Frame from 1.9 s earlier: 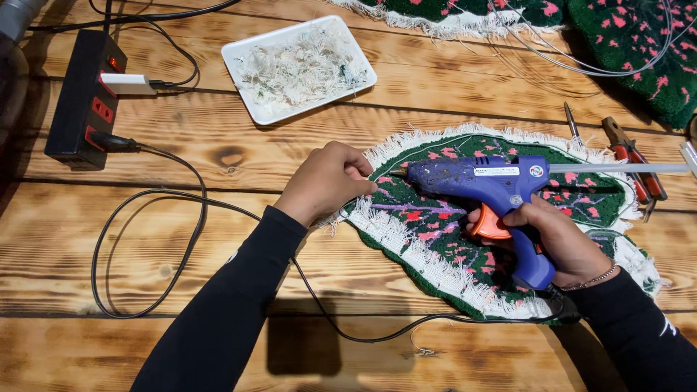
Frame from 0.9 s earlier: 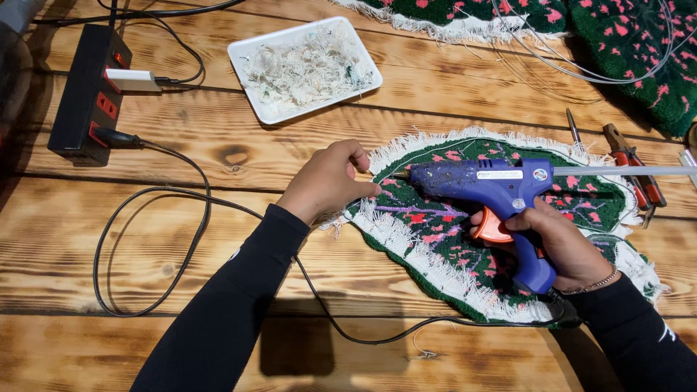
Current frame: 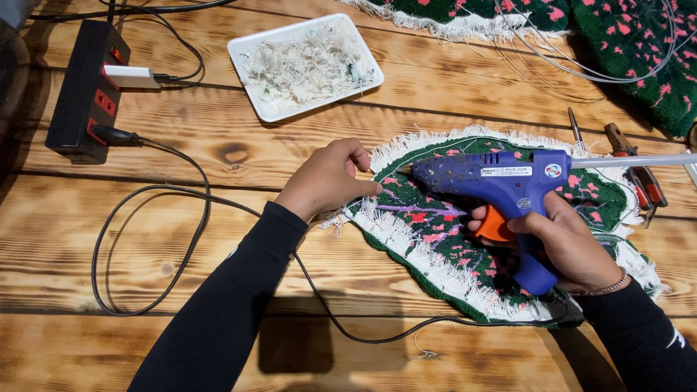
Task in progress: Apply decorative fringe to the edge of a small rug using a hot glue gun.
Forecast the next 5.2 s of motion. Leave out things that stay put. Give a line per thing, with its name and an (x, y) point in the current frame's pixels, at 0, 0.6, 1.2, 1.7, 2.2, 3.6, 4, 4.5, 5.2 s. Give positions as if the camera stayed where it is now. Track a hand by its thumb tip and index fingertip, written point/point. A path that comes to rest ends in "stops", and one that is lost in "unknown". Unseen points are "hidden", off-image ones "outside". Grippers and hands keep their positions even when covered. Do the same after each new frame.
blue hot glue gun: (506, 185) (506, 183) (504, 184) (501, 186) (504, 186) (484, 189) stops
green leaf-shaped rug with white fringe: (498, 225) (496, 225) (494, 226) (494, 226) (494, 227) (488, 224) (489, 227) (486, 225) (481, 224)
left hand: (379, 193)/(361, 170) (378, 195)/(361, 172) (378, 195)/(361, 173) (377, 195)/(361, 173) (377, 196)/(361, 173) (347, 195)/(341, 187) (348, 198)/(357, 189) (345, 201)/(355, 194) (347, 202)/(357, 200)
right hand: (516, 223)/(491, 196) (516, 221)/(506, 206) (515, 221)/(497, 200) (513, 226)/(493, 209) (511, 227)/(495, 201) (488, 185)/(496, 178) (444, 158)/(444, 147) (371, 210)/(365, 198) (372, 216)/(369, 201)

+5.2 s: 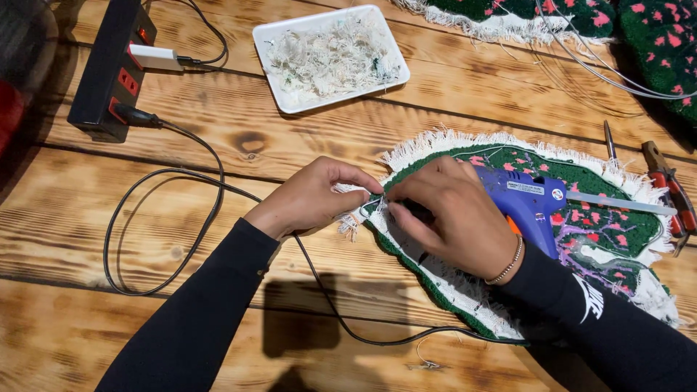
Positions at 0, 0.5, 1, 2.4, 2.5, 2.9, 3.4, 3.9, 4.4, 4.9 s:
left hand: (370, 197)/(380, 196) (372, 190)/(382, 196) (374, 204)/(379, 204) (381, 221)/(375, 211) (382, 223)/(375, 210) (375, 221)/(377, 204) (379, 223)/(381, 206) stops
right hand: (395, 215)/(392, 199) (385, 224)/(384, 214) (385, 221)/(387, 211) (394, 263)/(388, 228) (391, 267)/(389, 227) (385, 280)/(392, 223) (388, 286)/(390, 222) (390, 282)/(389, 223) (388, 228)/(397, 216) (403, 242)/(419, 228)

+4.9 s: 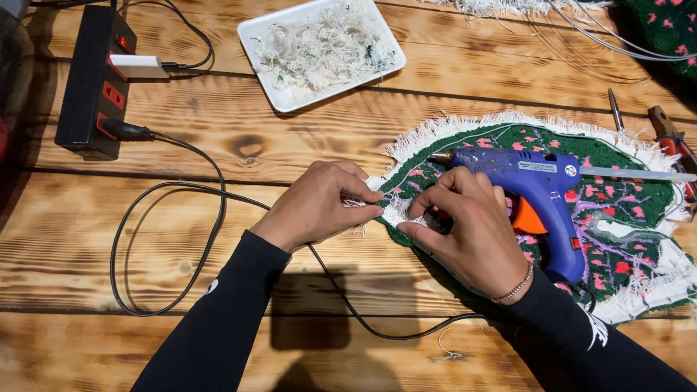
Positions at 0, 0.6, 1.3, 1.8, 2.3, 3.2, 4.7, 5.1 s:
left hand: (378, 215)/(379, 201) (386, 219)/(372, 205) (388, 221)/(373, 206) (390, 221)/(379, 205) (390, 221)/(380, 204) (427, 271)/(443, 245) (433, 275)/(462, 235) (433, 271)/(469, 233)
right hand: (402, 232)/(418, 217) (402, 224)/(411, 213) (412, 230)/(420, 224) (425, 244)/(430, 234) (431, 253)/(428, 235) (450, 265)/(455, 252) (450, 279)/(455, 270) (448, 275)/(454, 263)

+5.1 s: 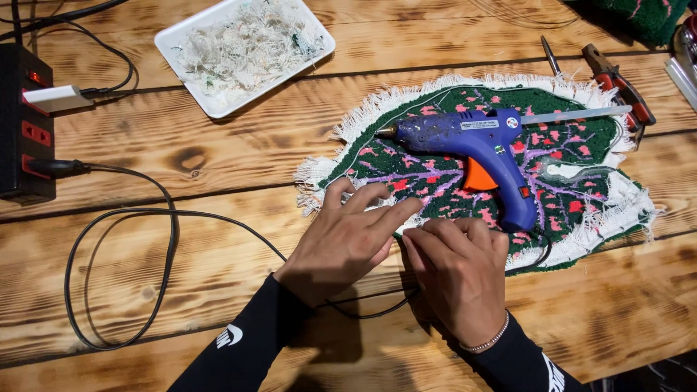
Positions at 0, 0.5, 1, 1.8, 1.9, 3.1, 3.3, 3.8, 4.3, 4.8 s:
left hand: (392, 242)/(417, 197) (398, 243)/(412, 195) (402, 239)/(414, 200) (403, 245)/(419, 202) (404, 243)/(417, 198) (388, 251)/(425, 196) (386, 262)/(425, 201) (387, 225)/(408, 173) (377, 229)/(391, 173) (380, 224)/(391, 168)
right hand: (406, 243)/(409, 230) (417, 232)/(423, 205) (412, 229)/(419, 216) (412, 248)/(413, 234) (407, 247)/(409, 234) (422, 256)/(424, 248) (424, 254)/(425, 246) (420, 250)/(423, 240) (395, 234)/(397, 224) (384, 226)/(389, 218)

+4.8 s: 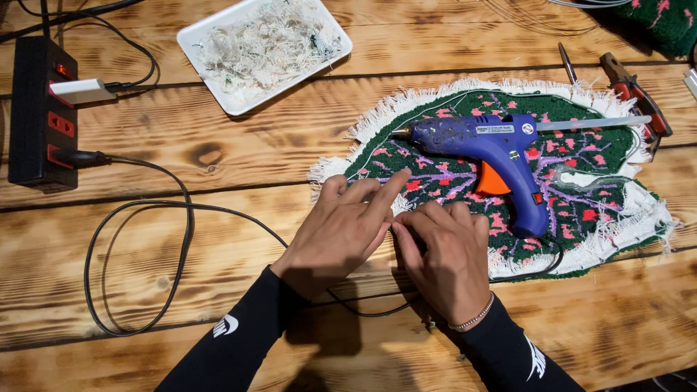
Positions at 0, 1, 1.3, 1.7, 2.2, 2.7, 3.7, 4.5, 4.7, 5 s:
left hand: (391, 227)/(403, 172) (374, 233)/(399, 176) (371, 232)/(394, 174) (356, 218)/(380, 163) (359, 217)/(378, 162) (362, 218)/(379, 162) (357, 211)/(369, 155) (350, 209)/(353, 147) stops
right hand: (394, 229)/(400, 221) (391, 229)/(394, 218) (387, 230)/(391, 219) (389, 227)/(389, 218) (368, 216)/(374, 212) (372, 221)/(376, 216) (369, 218)/(372, 213) (353, 213)/(356, 203) stops

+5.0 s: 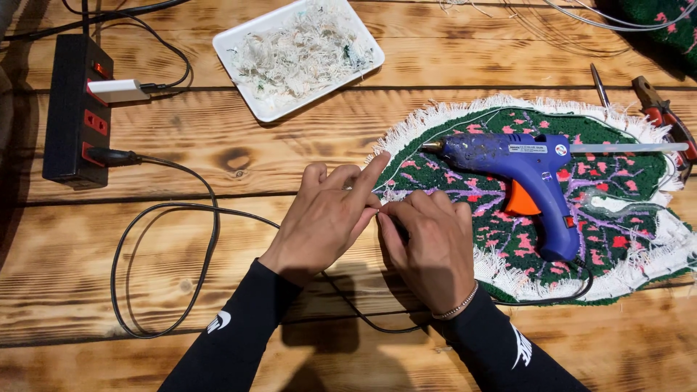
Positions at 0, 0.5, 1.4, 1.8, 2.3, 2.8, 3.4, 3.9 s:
left hand: (377, 215)/(383, 154) (372, 218)/(383, 160) (385, 222)/(398, 170) (400, 236)/(420, 191) (391, 232)/(415, 187) (399, 237)/(411, 180) (390, 247)/(399, 181) (384, 253)/(386, 181)
right hand: (379, 218)/(383, 211) (386, 225)/(395, 209) (408, 236)/(409, 227) (411, 247)/(414, 235) (413, 248)/(416, 236) (415, 269)/(417, 230) (421, 258)/(410, 220) (403, 282)/(398, 221)

